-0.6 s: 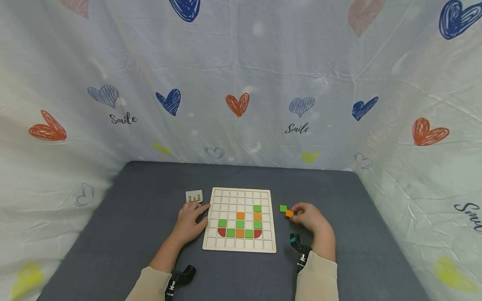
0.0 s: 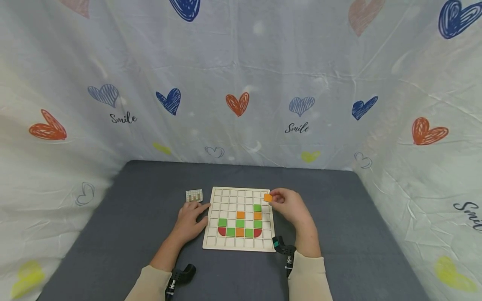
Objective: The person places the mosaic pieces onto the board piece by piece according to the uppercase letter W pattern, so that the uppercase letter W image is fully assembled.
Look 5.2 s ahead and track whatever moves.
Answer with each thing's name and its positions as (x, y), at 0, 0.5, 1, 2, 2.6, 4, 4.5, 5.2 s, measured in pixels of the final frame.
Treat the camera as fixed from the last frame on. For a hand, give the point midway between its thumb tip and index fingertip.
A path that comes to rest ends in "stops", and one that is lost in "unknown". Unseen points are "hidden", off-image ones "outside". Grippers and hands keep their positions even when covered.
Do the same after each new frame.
orange square mosaic tile: (268, 197) (243, 198) (224, 209) (223, 214) stops
right hand: (269, 200) (243, 200) (225, 210) (222, 215) (223, 216) (275, 198) (287, 209) (285, 208)

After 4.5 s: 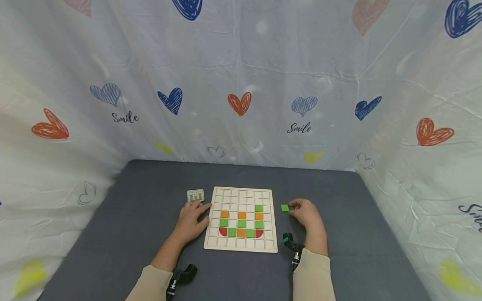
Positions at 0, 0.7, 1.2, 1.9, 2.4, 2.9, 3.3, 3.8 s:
green square mosaic tile: (285, 207) (284, 206) (282, 197) (253, 195) (235, 200) (225, 207) stops
right hand: (288, 209) (286, 208) (284, 198) (253, 196) (235, 202) (224, 206) stops

